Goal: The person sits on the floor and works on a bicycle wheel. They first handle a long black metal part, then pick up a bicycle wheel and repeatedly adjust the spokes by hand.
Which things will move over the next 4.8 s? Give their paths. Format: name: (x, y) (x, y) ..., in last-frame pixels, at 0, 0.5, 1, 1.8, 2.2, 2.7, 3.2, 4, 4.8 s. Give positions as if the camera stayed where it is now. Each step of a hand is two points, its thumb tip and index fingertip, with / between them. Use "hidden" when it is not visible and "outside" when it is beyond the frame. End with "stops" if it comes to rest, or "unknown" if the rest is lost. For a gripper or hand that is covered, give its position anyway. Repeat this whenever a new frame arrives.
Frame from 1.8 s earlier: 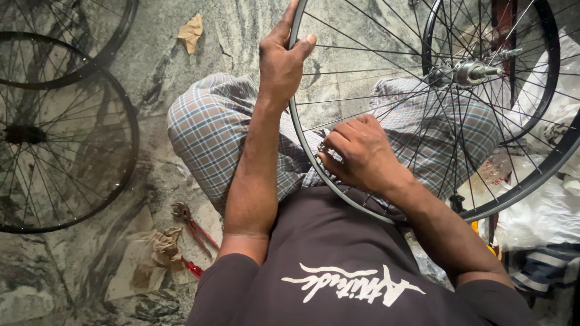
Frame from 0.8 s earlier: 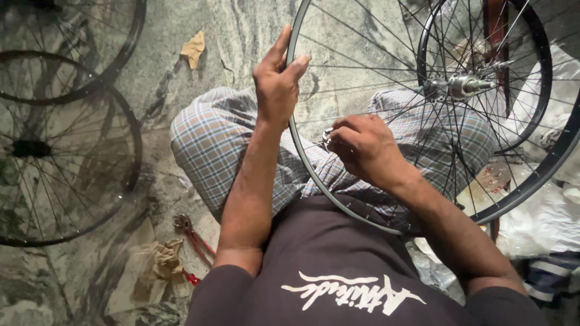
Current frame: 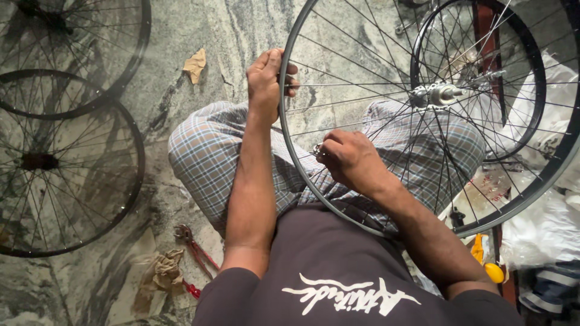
bicycle wheel with silver hub: (431, 95) (431, 99) (428, 98) (421, 96) (413, 96) (413, 99) (420, 98) (420, 100) (424, 101)
small round metal spoke wrench: (319, 151) (321, 153) (322, 153) (315, 150) (316, 146) (305, 153) (306, 157) stops
left hand: (276, 52)/(286, 52) (277, 55)/(284, 56) (271, 57)/(277, 55) (294, 76)/(283, 51) stops
right hand: (320, 160)/(326, 155) (322, 158)/(326, 156) (321, 159)/(329, 156) (321, 150)/(321, 144) (317, 148)/(319, 141) (311, 156)/(306, 148) (319, 164)/(311, 149) (316, 163)/(313, 151) (309, 171)/(298, 149)

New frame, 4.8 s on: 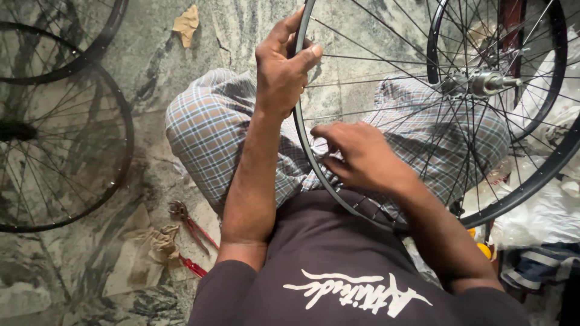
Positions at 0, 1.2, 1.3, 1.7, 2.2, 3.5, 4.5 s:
bicycle wheel with silver hub: (464, 85) (461, 87) (462, 86) (463, 87) (464, 89) (464, 91) (452, 65)
small round metal spoke wrench: (322, 148) (329, 142) (328, 141) (324, 143) (323, 143) (329, 161) (330, 143)
left hand: (316, 52)/(305, 12) (317, 56)/(305, 16) (316, 55)/(305, 16) (318, 55)/(308, 16) (318, 55)/(308, 17) (312, 43)/(303, 28) (305, 45)/(297, 41)
right hand: (324, 160)/(314, 135) (324, 151)/(336, 143) (324, 150)/(336, 143) (322, 149)/(331, 143) (320, 151)/(331, 142) (330, 172)/(326, 150) (343, 151)/(337, 141)

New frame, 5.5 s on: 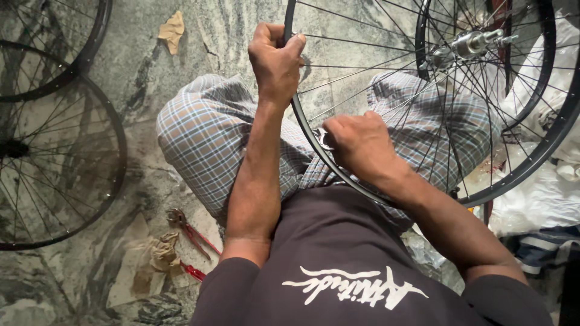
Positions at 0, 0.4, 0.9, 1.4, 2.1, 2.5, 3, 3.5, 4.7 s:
bicycle wheel with silver hub: (455, 52) (456, 54) (469, 64) (475, 61) (488, 59) (489, 57) (490, 54) (487, 53) (493, 49)
small round metal spoke wrench: (325, 140) (327, 137) (337, 132) (333, 133) (346, 130) (339, 133) (346, 129) (343, 126) (352, 124)
left hand: (302, 31)/(291, 33) (310, 23)/(296, 24) (329, 14)/(317, 5) (329, 14)/(319, 4) (335, 6)/(326, 0) (337, 7)/outside (334, 3)/outside (334, 3)/outside outside
right hand: (332, 137)/(327, 130) (341, 133)/(329, 118) (342, 142)/(334, 119) (336, 131)/(331, 118) (351, 151)/(344, 121) (347, 135)/(341, 122) (352, 150)/(345, 126) (349, 145)/(356, 135) (353, 131)/(357, 120)

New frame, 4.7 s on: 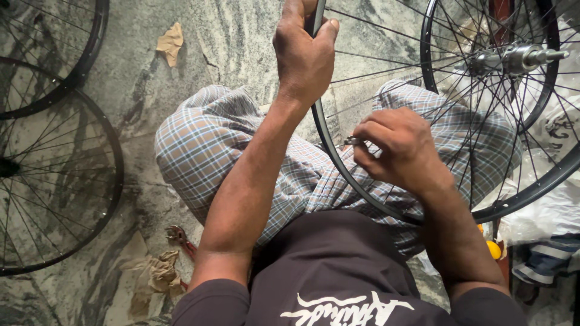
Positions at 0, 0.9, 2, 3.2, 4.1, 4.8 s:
bicycle wheel with silver hub: (497, 62) (481, 77) (482, 80) (479, 72) (482, 82) (482, 89)
small round metal spoke wrench: (353, 140) (336, 160) (327, 146) (334, 149) (326, 152) (324, 155)
left hand: (333, 20)/(321, 5) (325, 24)/outside (326, 27)/outside (332, 27)/(327, 2) (331, 23)/(325, 28) (335, 27)/(325, 29)
right hand: (355, 147)/(358, 136) (342, 176)/(340, 152) (329, 147)/(327, 142) (343, 167)/(337, 147) (338, 145)/(335, 137) (335, 152)/(332, 144)

